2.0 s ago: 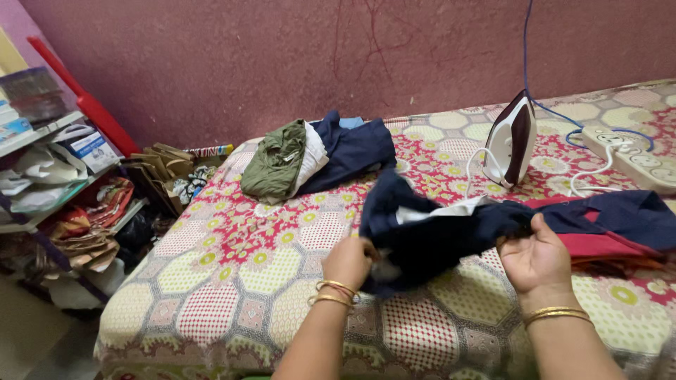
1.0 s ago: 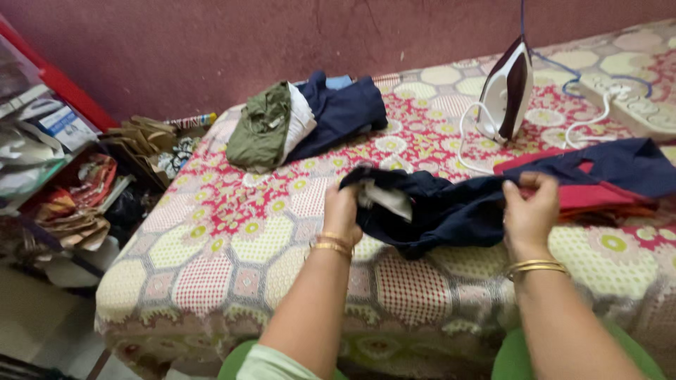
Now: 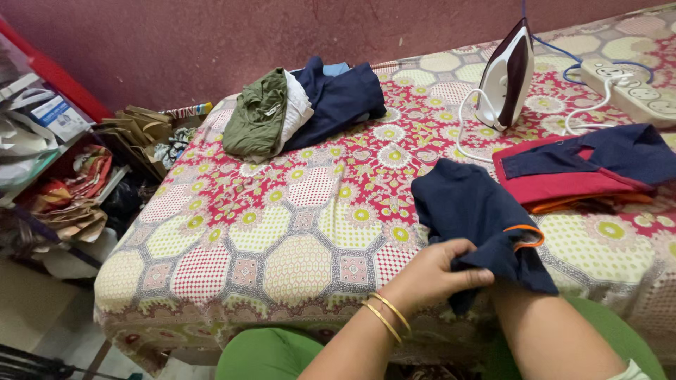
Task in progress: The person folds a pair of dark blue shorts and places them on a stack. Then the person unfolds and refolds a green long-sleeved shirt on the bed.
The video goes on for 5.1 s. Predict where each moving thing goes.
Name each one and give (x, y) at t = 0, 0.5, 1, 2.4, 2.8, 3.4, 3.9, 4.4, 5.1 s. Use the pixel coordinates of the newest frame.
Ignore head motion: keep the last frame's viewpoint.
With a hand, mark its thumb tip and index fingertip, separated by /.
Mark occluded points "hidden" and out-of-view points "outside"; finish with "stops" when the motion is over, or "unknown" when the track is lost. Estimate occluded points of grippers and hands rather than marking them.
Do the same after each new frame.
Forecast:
dark blue shorts with white pockets: (481, 227) (478, 245) (438, 233) (385, 236) (400, 237) (406, 241) (397, 230) (414, 216) (284, 136)
left hand: (486, 276)/(478, 259) (477, 281)/(470, 270) (382, 202)/(391, 208) (298, 202)/(302, 201) (372, 230)/(368, 226) (383, 237)/(377, 230) (356, 181)/(356, 175) (327, 201)/(306, 202) (342, 126)/(344, 107)
right hand: (444, 178)/(433, 174) (436, 182)/(424, 179) (422, 209)/(405, 213) (429, 231)/(429, 212) (428, 220)/(435, 215) (424, 224)/(429, 218) (435, 214)/(444, 189) (466, 183)/(458, 178) (419, 213)/(424, 192)

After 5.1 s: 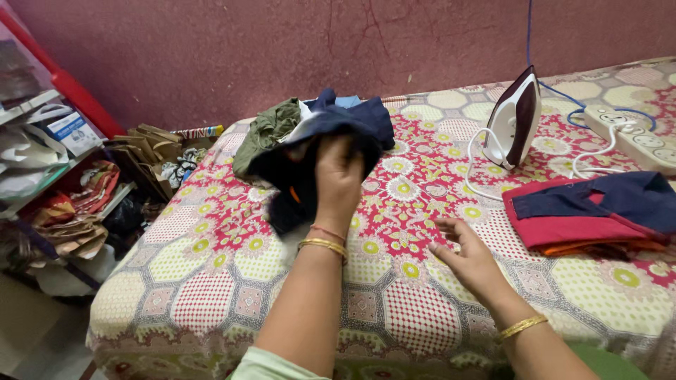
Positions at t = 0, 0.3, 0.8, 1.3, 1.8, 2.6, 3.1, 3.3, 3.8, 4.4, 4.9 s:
dark blue shorts with white pockets: (301, 164) (366, 226) (367, 238) (367, 237) (364, 249) (361, 246) (358, 246) (358, 246) (360, 245) (362, 247) (368, 257)
left hand: (359, 157)/(362, 138) (398, 273)/(413, 264) (386, 299)/(374, 266) (361, 256)/(364, 235) (387, 289)/(380, 267) (364, 270)/(366, 262) (389, 267)/(390, 265) (387, 270)/(390, 268) (386, 273)/(385, 270) (392, 301)/(386, 284) (352, 337)/(358, 312)
right hand: (431, 246)/(436, 225) (445, 240)/(447, 225) (423, 281)/(419, 243) (424, 281)/(431, 260) (437, 267)/(433, 234) (417, 280)/(410, 273) (400, 278)/(400, 270) (402, 276)/(404, 268) (400, 275)/(403, 266) (445, 261)/(432, 242) (457, 292)/(438, 261)

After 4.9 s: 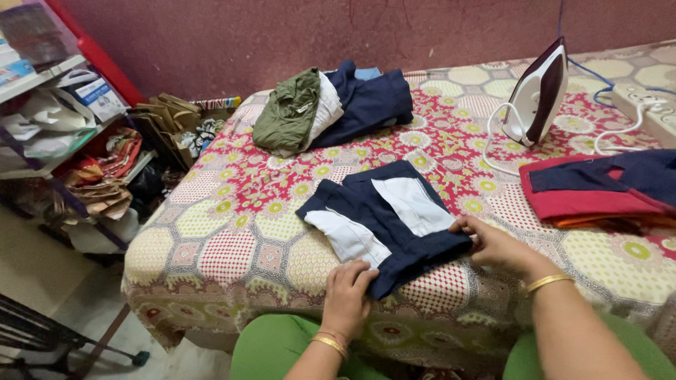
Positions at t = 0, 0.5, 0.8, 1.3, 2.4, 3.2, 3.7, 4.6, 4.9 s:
dark blue shorts with white pockets: (386, 225) (403, 159) (427, 174) (431, 191) (419, 183) (390, 203) (396, 206) (394, 202) (396, 201)
left hand: (368, 295)/(374, 273) (341, 140)/(336, 126) (349, 126)/(349, 81) (345, 129)/(363, 123) (325, 109)/(332, 111) (346, 239)/(351, 231) (391, 249)/(394, 236) (394, 231)/(394, 236) (395, 247)/(397, 234)
right hand: (469, 262)/(453, 233) (462, 129)/(466, 119) (466, 77)/(471, 54) (475, 120)/(467, 88) (511, 82)/(513, 86) (447, 244)/(443, 239) (416, 259)/(417, 238) (407, 241)/(411, 235) (407, 239)/(413, 234)

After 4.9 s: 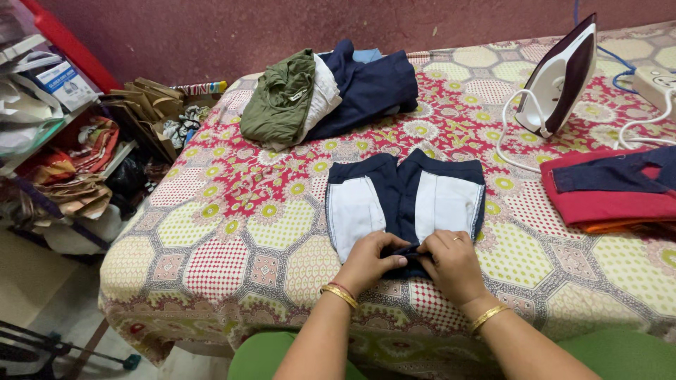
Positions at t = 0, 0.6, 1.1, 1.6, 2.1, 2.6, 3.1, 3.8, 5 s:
dark blue shorts with white pockets: (404, 211) (404, 213) (406, 223) (404, 233) (404, 229) (406, 202) (476, 147) (409, 219) (453, 208)
left hand: (403, 263)/(404, 248) (398, 257)/(402, 249) (374, 275)/(390, 265) (353, 298)/(359, 274) (385, 306)/(404, 291) (404, 153)/(400, 150) (478, 82)/(459, 65) (349, 231)/(326, 215) (435, 199)/(436, 180)
right hand: (418, 256)/(425, 252) (422, 259)/(429, 252) (443, 270)/(434, 256) (467, 301)/(454, 269) (473, 266)/(466, 252) (431, 201)/(431, 185) (405, 239)/(416, 189) (483, 221)/(505, 198) (526, 192)/(480, 191)

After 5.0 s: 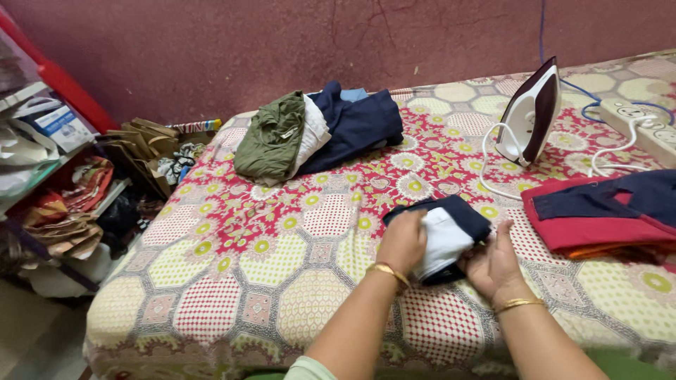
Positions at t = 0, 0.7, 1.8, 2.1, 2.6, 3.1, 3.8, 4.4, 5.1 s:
dark blue shorts with white pockets: (441, 237) (430, 233) (568, 195) (577, 197) (597, 190) stops
olive green long-sleeved shirt: (270, 138) (270, 138) (270, 138) (270, 138) (270, 138) (270, 138) (282, 131) (328, 171) (400, 226)
left hand: (424, 229)/(424, 210) (425, 251)/(398, 221) (512, 247)/(498, 219) (513, 258)/(493, 229) (395, 229)/(371, 210) (335, 188)/(315, 175) (296, 169)/(285, 172) (342, 197)/(343, 189) (294, 121)/(320, 102)
right hand: (510, 218)/(467, 219) (431, 250)/(449, 225) (603, 203)/(673, 184) (552, 215)/(584, 192) (415, 254)/(424, 230) (357, 202)/(367, 183) (351, 196)/(352, 188) (365, 216)/(365, 182) (444, 212)/(442, 202)

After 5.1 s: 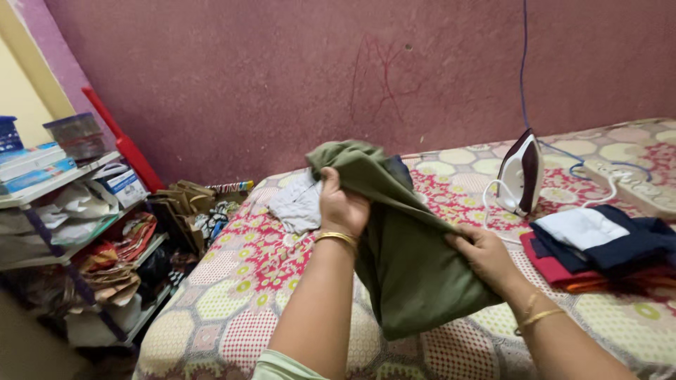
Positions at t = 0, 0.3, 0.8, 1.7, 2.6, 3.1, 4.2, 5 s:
olive green long-sleeved shirt: (412, 248) (432, 279) (433, 251) (490, 263) (516, 282) (502, 293) (499, 305) (512, 299)
left hand: (325, 166)/(345, 152) (364, 207)/(359, 206) (368, 245)/(368, 239) (410, 235)/(414, 227) (465, 301)/(462, 292) (406, 293)/(413, 294) (375, 325)/(370, 310) (445, 267)/(449, 260)
right hand: (447, 239)/(446, 231) (461, 232)/(457, 245) (489, 168)/(483, 167) (477, 256)/(459, 242) (477, 303)/(477, 298) (545, 262)/(543, 258) (555, 281)/(564, 267) (511, 282)/(515, 262)

